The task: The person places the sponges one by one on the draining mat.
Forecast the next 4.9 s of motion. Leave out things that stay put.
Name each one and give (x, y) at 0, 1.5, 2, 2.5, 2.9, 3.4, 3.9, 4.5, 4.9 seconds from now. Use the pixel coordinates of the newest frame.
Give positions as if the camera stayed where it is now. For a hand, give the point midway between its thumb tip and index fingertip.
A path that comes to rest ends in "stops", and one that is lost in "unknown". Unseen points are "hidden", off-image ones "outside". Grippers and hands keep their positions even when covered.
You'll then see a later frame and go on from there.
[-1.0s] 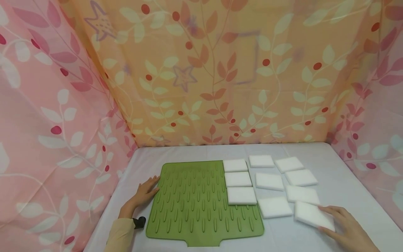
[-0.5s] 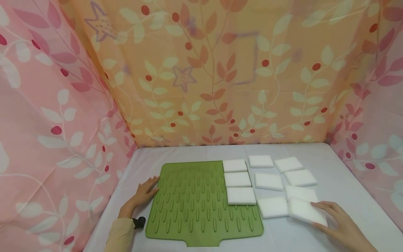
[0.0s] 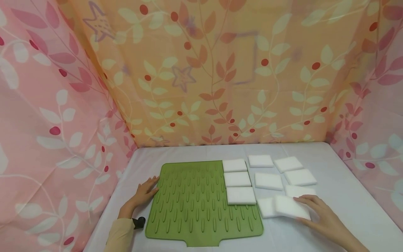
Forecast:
white rectangular sponge: (292, 208) (248, 213) (244, 214) stops
right hand: (296, 212) (252, 216) (247, 216) (247, 217) (248, 217) (257, 213) (276, 201) (295, 197) (301, 198)

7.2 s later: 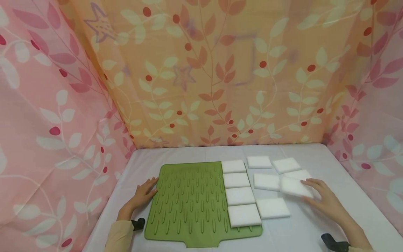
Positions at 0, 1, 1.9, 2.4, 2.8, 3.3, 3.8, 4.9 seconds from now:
white rectangular sponge: (297, 187) (273, 176) (259, 171) (250, 165) (244, 164) (238, 163) (230, 164) (214, 164)
right hand: (303, 191) (278, 179) (264, 174) (255, 167) (249, 166) (242, 164) (234, 164) (217, 164)

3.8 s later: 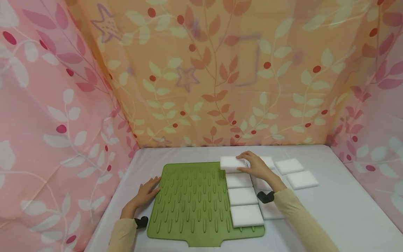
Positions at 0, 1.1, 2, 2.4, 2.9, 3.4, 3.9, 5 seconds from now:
white rectangular sponge: (233, 164) (217, 164) (210, 167) stops
right hand: (237, 165) (219, 164) (211, 167) (213, 168) (214, 168) (220, 165) (229, 163) (253, 162)

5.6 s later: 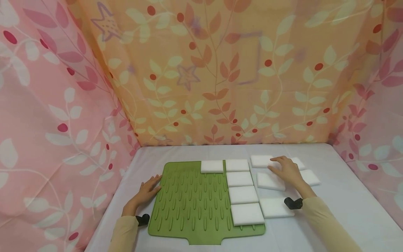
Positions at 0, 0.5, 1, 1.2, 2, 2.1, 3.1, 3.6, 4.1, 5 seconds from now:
white rectangular sponge: (307, 177) (307, 177) (307, 177) (307, 177) (307, 177) (307, 177) (302, 177) (298, 174) (293, 173) (282, 172)
right hand: (270, 164) (280, 167) (288, 170) (291, 171) (299, 177) (299, 177) (306, 180) (301, 176) (295, 175) (283, 174)

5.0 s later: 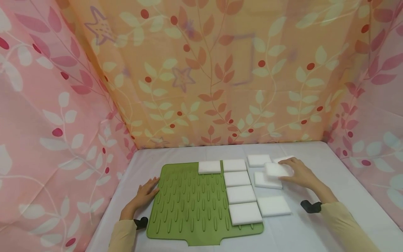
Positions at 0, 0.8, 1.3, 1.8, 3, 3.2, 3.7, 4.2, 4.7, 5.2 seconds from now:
white rectangular sponge: (278, 170) (266, 171) (258, 171) (246, 171) (217, 176) (215, 176) (212, 177) (210, 180) stops
right hand: (280, 172) (267, 173) (258, 173) (247, 173) (216, 176) (215, 177) (211, 178) (209, 181) stops

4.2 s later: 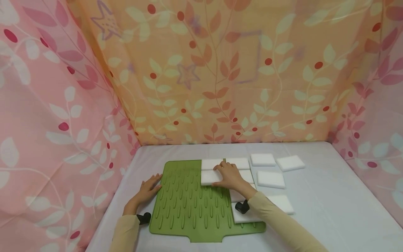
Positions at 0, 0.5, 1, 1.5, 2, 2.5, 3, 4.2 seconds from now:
right hand: (212, 179) (212, 179) (212, 180) (215, 177) (228, 172) (243, 168) (258, 167) (283, 165)

